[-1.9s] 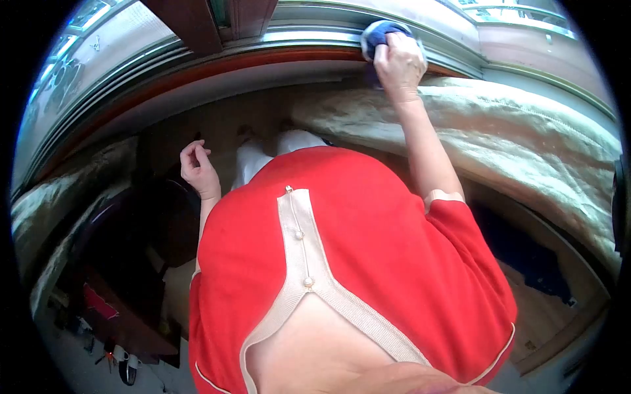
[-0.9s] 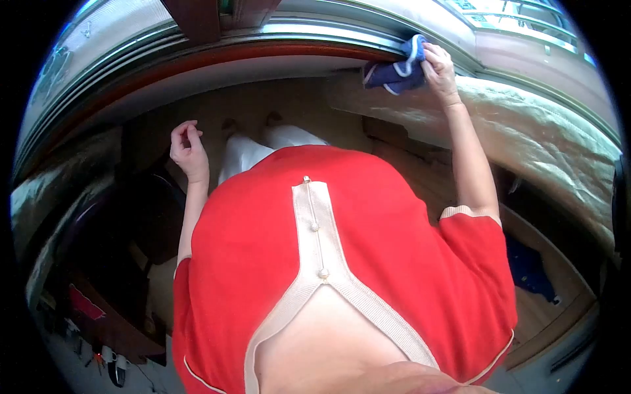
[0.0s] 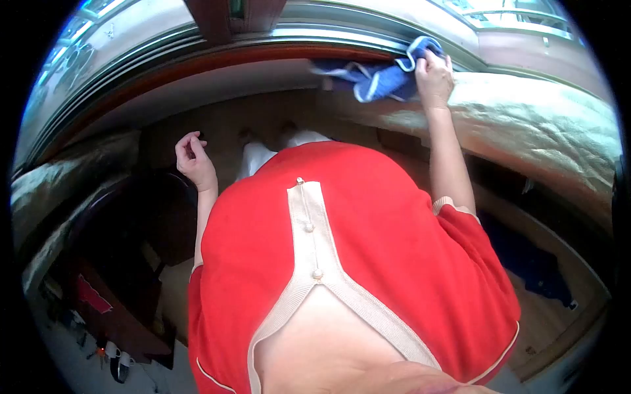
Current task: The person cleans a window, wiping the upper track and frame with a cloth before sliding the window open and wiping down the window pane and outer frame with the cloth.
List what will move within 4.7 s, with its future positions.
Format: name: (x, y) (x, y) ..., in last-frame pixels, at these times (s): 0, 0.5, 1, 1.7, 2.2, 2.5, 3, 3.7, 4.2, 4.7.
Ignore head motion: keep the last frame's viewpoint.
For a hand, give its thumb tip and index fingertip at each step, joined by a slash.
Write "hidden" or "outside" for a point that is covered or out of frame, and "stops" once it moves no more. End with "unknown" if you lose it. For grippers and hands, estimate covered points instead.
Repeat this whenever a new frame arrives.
blue cloth with white trim: (387, 77) (264, 54) (396, 67) (387, 75) (403, 71) (454, 96) (454, 98) (451, 104) stops
left hand: (194, 137)/(195, 135) (181, 168)/(182, 166) (205, 130)/(206, 125) (362, 45)/(358, 40) (408, 50)/(408, 18) (342, 23)/(346, 18) (331, 26)/(338, 22) (333, 34)/(340, 31) (329, 33)/(337, 31) (324, 33)/(331, 31)
right hand: (424, 58)/(420, 52) (276, 50)/(277, 42) (431, 58)/(415, 40) (421, 69)/(410, 53) (421, 32)/(407, 24) (493, 82)/(485, 80) (480, 83)/(482, 81) (477, 94)/(476, 92) (476, 94)/(477, 90) (474, 89)/(472, 85)

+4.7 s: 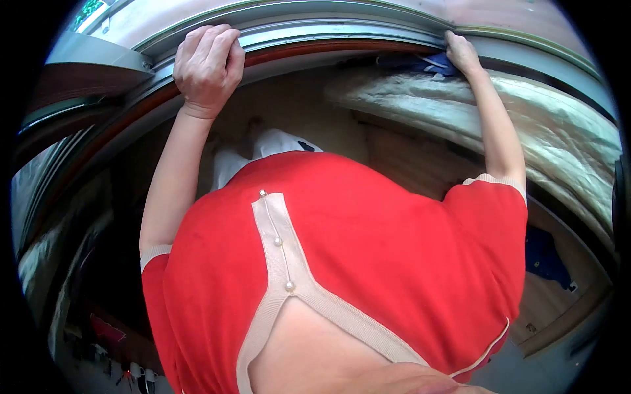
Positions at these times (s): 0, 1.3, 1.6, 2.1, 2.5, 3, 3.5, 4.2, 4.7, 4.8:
blue cloth with white trim: (424, 63) (362, 59) (337, 84) (335, 70) (230, 102) (176, 132) (171, 143) (176, 130) (170, 139) (183, 118)
left hand: (233, 36)/(238, 31) (224, 54)/(231, 49) (196, 124)/(198, 120) (169, 161)/(167, 159) (145, 185)/(140, 186) (137, 187)/(132, 189) (150, 198)/(146, 200) (157, 203)/(152, 205) stops
right hand: (453, 45)/(450, 40) (407, 22)/(402, 15) (315, 29)/(314, 24) (378, 26)/(376, 20) (213, 55)/(211, 46) (168, 97)/(164, 83) (158, 102)/(150, 98) (158, 93)/(153, 88) (152, 98)/(148, 93) (186, 75)/(182, 71)

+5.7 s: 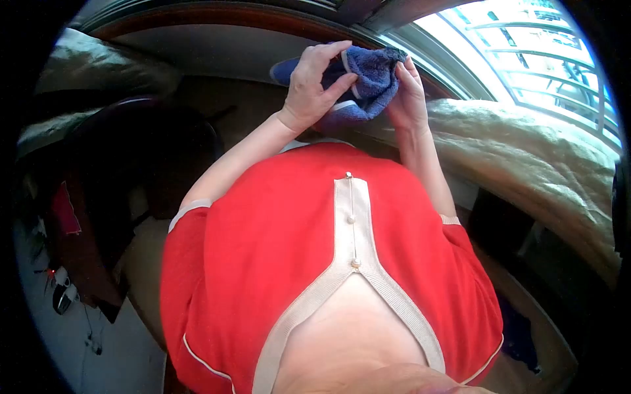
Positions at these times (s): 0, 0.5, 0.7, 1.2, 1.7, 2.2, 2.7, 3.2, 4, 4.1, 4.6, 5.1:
blue cloth with white trim: (361, 84) (350, 91) (315, 103) (309, 141) (302, 128) (239, 69) (88, 46) (81, 49) (88, 52) (86, 51) (99, 25) (161, 5)
brown-framed sliding window panel: outside outside outside hidden outside (541, 59) (555, 60) (539, 29) stops
left hand: (351, 74)/(349, 45) (333, 68)/(317, 82) (305, 65)/(294, 83) (298, 76)/(297, 96) (276, 63)/(278, 88) (213, 31)/(208, 37) unknown
right hand: (399, 63)/(395, 53) (373, 71)/(369, 63) (371, 52)/(370, 33) (409, 44)/(397, 8) (490, 122)/(496, 103) (525, 163)/(528, 155) (476, 133)/(489, 132) (472, 129)/(483, 132) (402, 114)/(404, 109) (397, 108)/(397, 105) (378, 99)/(375, 96) (381, 94)/(377, 89)

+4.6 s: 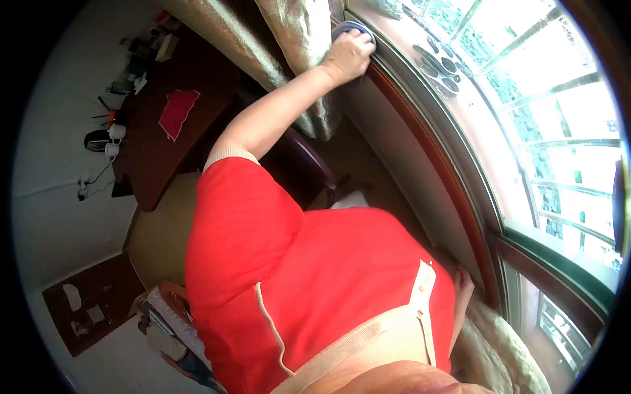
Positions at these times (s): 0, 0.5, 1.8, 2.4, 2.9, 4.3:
blue cloth with white trim: (353, 35) (415, 102) (465, 224) (449, 215) (465, 229) (308, 36)
left hand: (367, 54)/(370, 52) (437, 126)/(436, 125) (466, 195)/(481, 201) (444, 180)/(450, 182) (468, 228)/(479, 219) (321, 7)/(321, 5)
right hand: (460, 273)/(459, 269) (464, 271)/(464, 266) (474, 251)/(479, 240) (470, 232)/(467, 228) (472, 238)/(476, 234) (434, 214)/(433, 211)

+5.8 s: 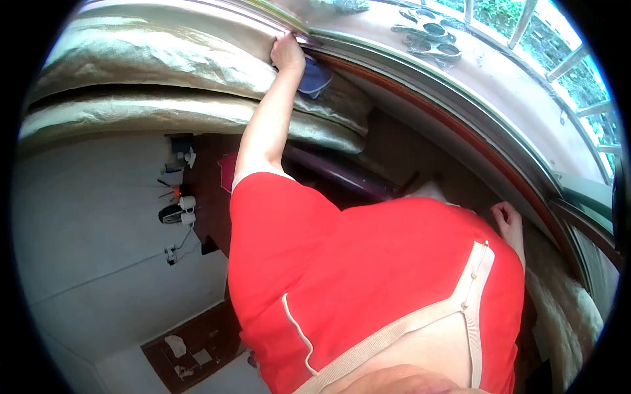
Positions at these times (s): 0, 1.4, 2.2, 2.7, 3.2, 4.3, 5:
blue cloth with white trim: (312, 75) (320, 78) (410, 119) (379, 98) (466, 160) (518, 223) (527, 218)
left hand: (293, 39)/(293, 39) (301, 45)/(297, 40) (389, 72)/(385, 68) (420, 87)/(415, 85) (467, 130)/(465, 128) (538, 195)/(537, 193) (530, 186)/(532, 187)
right hand: (496, 210)/(495, 211) (494, 223)/(493, 226) (505, 224)/(504, 228) (510, 239)/(508, 243) (515, 239)/(513, 241) (519, 261)/(517, 261) (523, 267)/(520, 268)

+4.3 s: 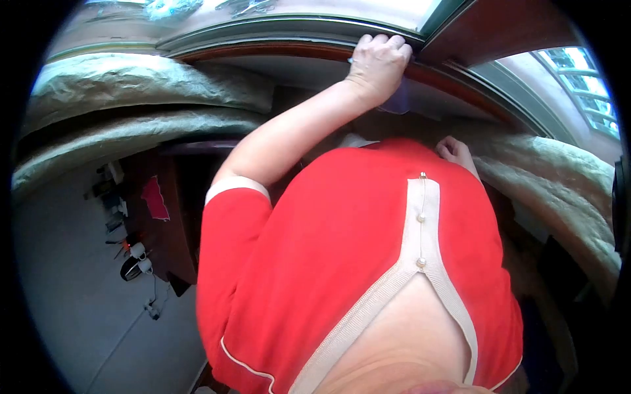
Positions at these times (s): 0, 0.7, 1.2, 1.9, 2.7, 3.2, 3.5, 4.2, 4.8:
blue cloth with white trim: (396, 97) (403, 87) (350, 71) (381, 86) (371, 101) (302, 93) (197, 81) (175, 81) (173, 83)
left hand: (400, 59)/(400, 58) (386, 56)/(387, 55) (409, 62)/(410, 62) (369, 57)/(378, 54) (320, 92)/(318, 83) (239, 70)/(252, 73) (149, 69)/(149, 60) (146, 68)/(142, 71) (148, 65)/(147, 63)
right hand: (442, 147)/(441, 149) (451, 150)/(449, 153) (449, 153)/(446, 156) (438, 141)/(436, 140) (408, 90)/(400, 94) (365, 90)/(373, 96) (369, 85)/(372, 94) (364, 97)/(369, 101) (366, 107)/(370, 108)

